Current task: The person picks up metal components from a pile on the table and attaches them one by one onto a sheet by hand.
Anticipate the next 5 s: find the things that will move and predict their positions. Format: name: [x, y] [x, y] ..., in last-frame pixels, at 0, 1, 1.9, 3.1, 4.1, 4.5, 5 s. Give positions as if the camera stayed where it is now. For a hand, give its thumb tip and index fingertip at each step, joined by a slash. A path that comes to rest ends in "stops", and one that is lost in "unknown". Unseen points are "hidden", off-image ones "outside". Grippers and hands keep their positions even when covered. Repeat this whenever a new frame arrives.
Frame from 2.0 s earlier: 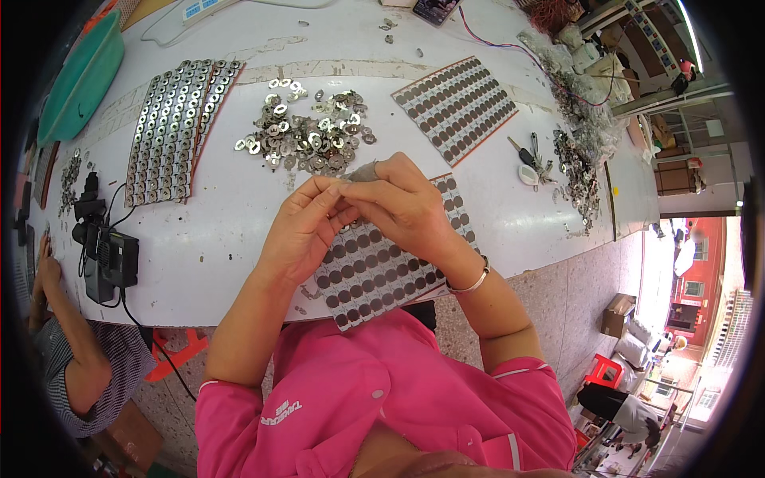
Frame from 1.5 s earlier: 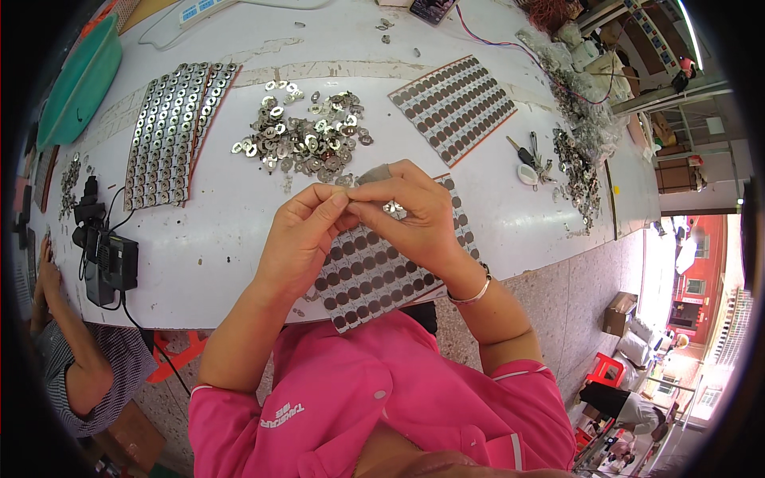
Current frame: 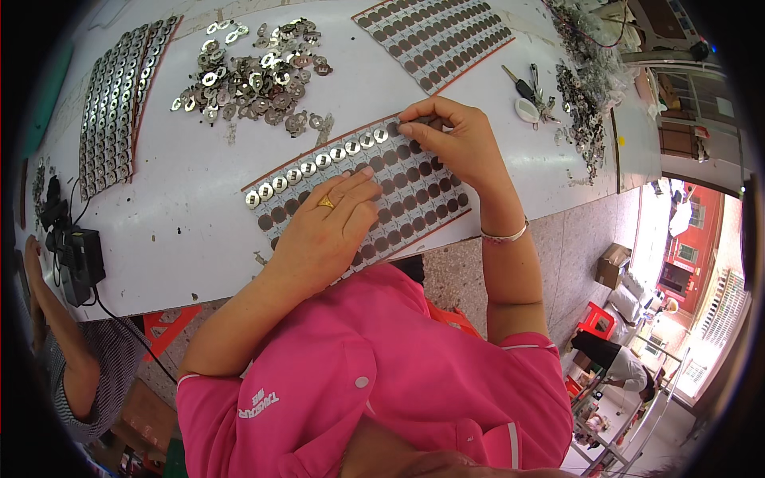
small oval metal plate: hidden hidden [421, 113] [408, 128] stops
small oval metal plate: hidden hidden hidden hidden [387, 74] [430, 116] [416, 120]
left hand: [363, 222]/[366, 213] [359, 205]/[357, 196] [384, 221]/[388, 182] stops
right hand: [407, 129]/[405, 122] [399, 141]/[403, 117] [429, 108]/[418, 102] [413, 130]/[418, 119] [389, 81]/[376, 65] [440, 126]/[433, 118] [423, 126]/[418, 116]

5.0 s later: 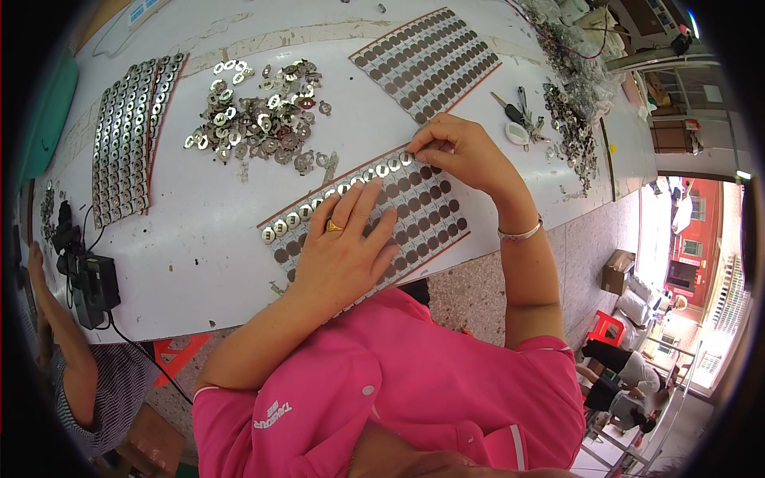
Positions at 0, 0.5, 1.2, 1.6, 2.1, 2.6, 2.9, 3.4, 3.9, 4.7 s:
gray sheet with rows of dark round pads: [369, 224] [369, 226] [367, 230] [366, 231] [370, 223] [370, 224] [371, 225] [370, 224] [364, 239] [372, 235]
small oval metal plate: [325, 108] [325, 108] [325, 108] [346, 109] [434, 135] [429, 149] [430, 149] [422, 159] [407, 178] [407, 178]
small oval metal plate: hidden hidden hidden hidden hidden hidden hidden [308, 161] [307, 161] [307, 218]
right hand: [420, 159]/[415, 150] [422, 164]/[421, 152] [350, 132]/[338, 112] [360, 118]/[348, 97] [443, 139]/[434, 131] [433, 152]/[427, 146] [433, 154]/[434, 144] [407, 143]/[403, 126] [329, 173]/[312, 155] [314, 222]/[312, 210]

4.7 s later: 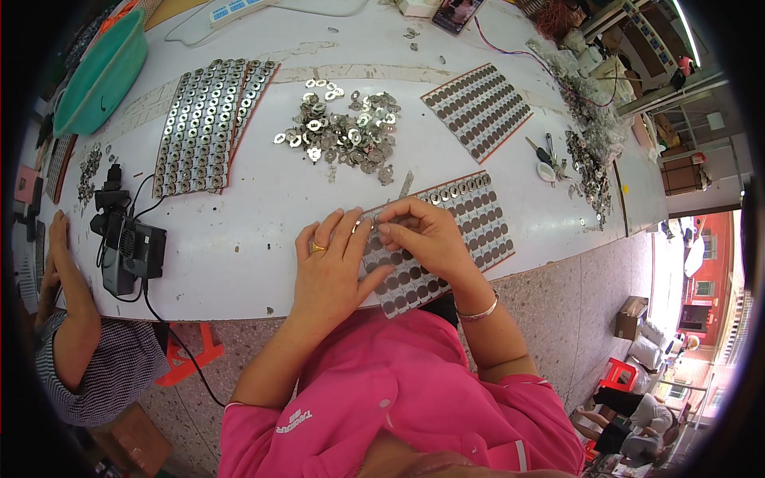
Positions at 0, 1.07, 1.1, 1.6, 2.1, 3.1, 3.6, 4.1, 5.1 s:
small oval metal plate: [375, 225] [358, 254] [358, 253] [361, 246] hidden hidden hidden hidden hidden
small oval metal plate: hidden hidden hidden [386, 176] [386, 176] [394, 209] [388, 238] [389, 238] [397, 236]
left hand: [386, 269]/[365, 223] [377, 290]/[358, 228] [378, 290]/[357, 226] [381, 286]/[359, 224] [396, 277]/[382, 238] stops
right hand: [383, 228]/[381, 218] [367, 260]/[367, 246] [367, 259]/[368, 245] [374, 252]/[376, 238] [414, 162]/[405, 143] [404, 214]/[394, 203] [401, 242]/[391, 234] [397, 239]/[394, 233] [404, 225]/[407, 211]

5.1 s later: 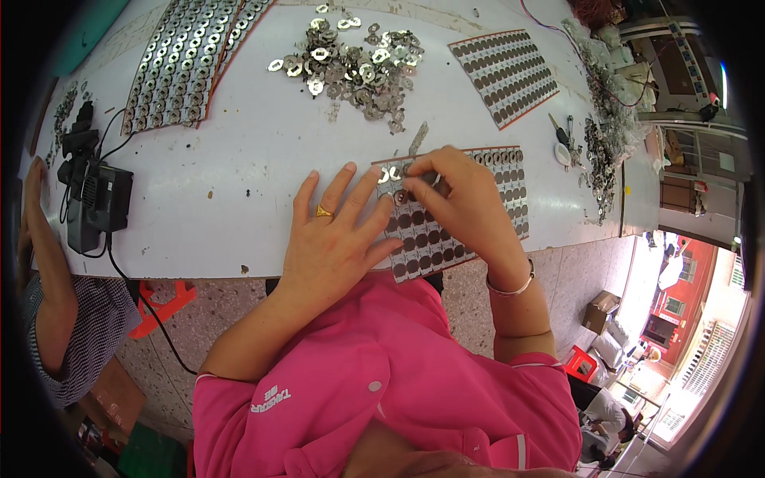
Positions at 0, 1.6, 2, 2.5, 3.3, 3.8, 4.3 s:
small oval metal plate: hidden [406, 179] [435, 178] [412, 194] [409, 201] [406, 191] [406, 191]
small oval metal plate: hidden hidden hidden hidden hidden [385, 105] [415, 162]
left hand: [390, 244]/[384, 207] [391, 186]/[393, 180] [403, 224]/[404, 200] [392, 252]/[392, 219] [406, 284]/[394, 223] [412, 277]/[402, 217] [408, 259]/[405, 210]
right hand: [410, 186]/[416, 171] [410, 183]/[400, 162] [434, 178]/[425, 165] [418, 194]/[413, 189] [411, 195]/[419, 191] [401, 127]/[392, 103] [426, 166]/[416, 155]

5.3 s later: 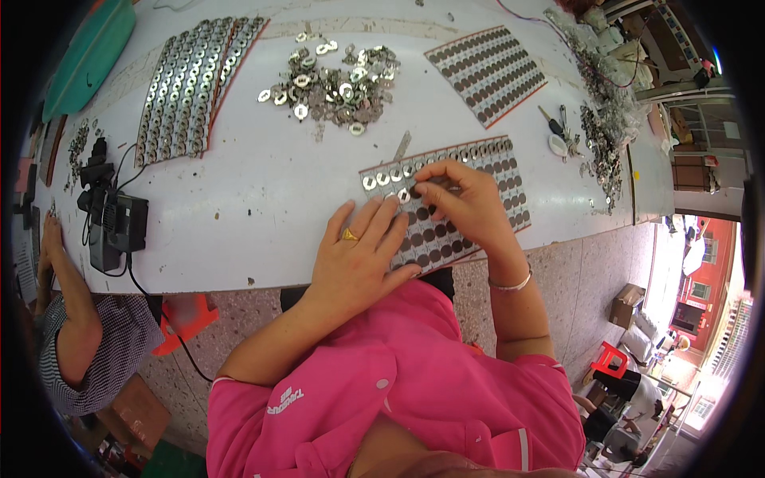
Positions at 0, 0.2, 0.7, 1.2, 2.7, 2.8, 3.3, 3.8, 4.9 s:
small oval metal plate: hidden hidden hidden hidden [373, 139] [369, 138] [380, 211] [416, 191] [405, 185]
left hand: [409, 266]/[401, 220] [414, 284]/[400, 222] [414, 286]/[398, 225] [418, 283]/[400, 224] [413, 279]/[400, 220] [413, 277]/[400, 219] [381, 227]/[367, 199] [407, 251]/[402, 220] [417, 277]/[404, 223]
right hand: [420, 190]/[418, 181] [419, 190]/[416, 181] [417, 200]/[419, 190] [417, 203]/[426, 190] [388, 157]/[380, 144] [381, 154]/[378, 146] [389, 209]/[380, 199] [425, 193]/[420, 186] [417, 143]/[403, 122]

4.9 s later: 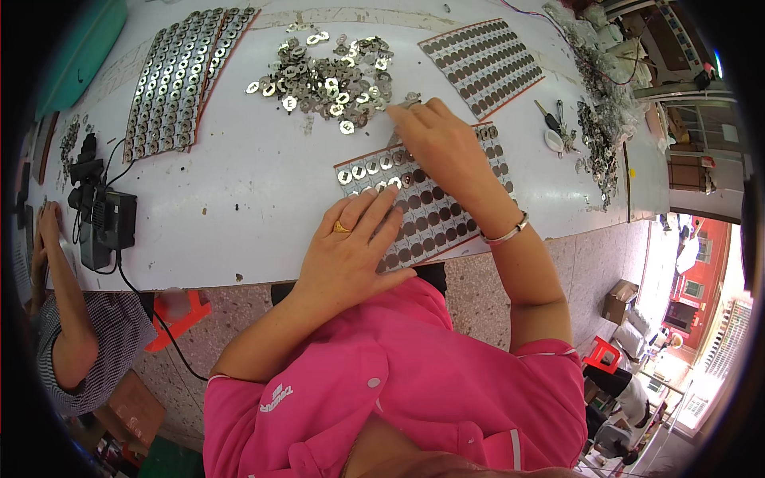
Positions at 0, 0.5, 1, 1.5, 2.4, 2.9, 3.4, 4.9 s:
small oval metal plate: [393, 112] [407, 176] stops
small oval metal plate: hidden [412, 105] [412, 105] [412, 105] [425, 124] [417, 165] stops
left hand: [408, 271]/[395, 216] [407, 257]/[385, 220] [404, 251]/[383, 223] [405, 250]/[385, 222] [401, 246]/[388, 208] [410, 241]/[403, 210] [410, 241]/[401, 205] unknown
right hand: [409, 134]/[395, 113] [414, 181]/[410, 175] [410, 181]/[409, 170] [411, 183]/[417, 172] [438, 119]/[427, 105] [423, 172]/[418, 156] [425, 169]/[421, 158] [431, 121]/[424, 116]

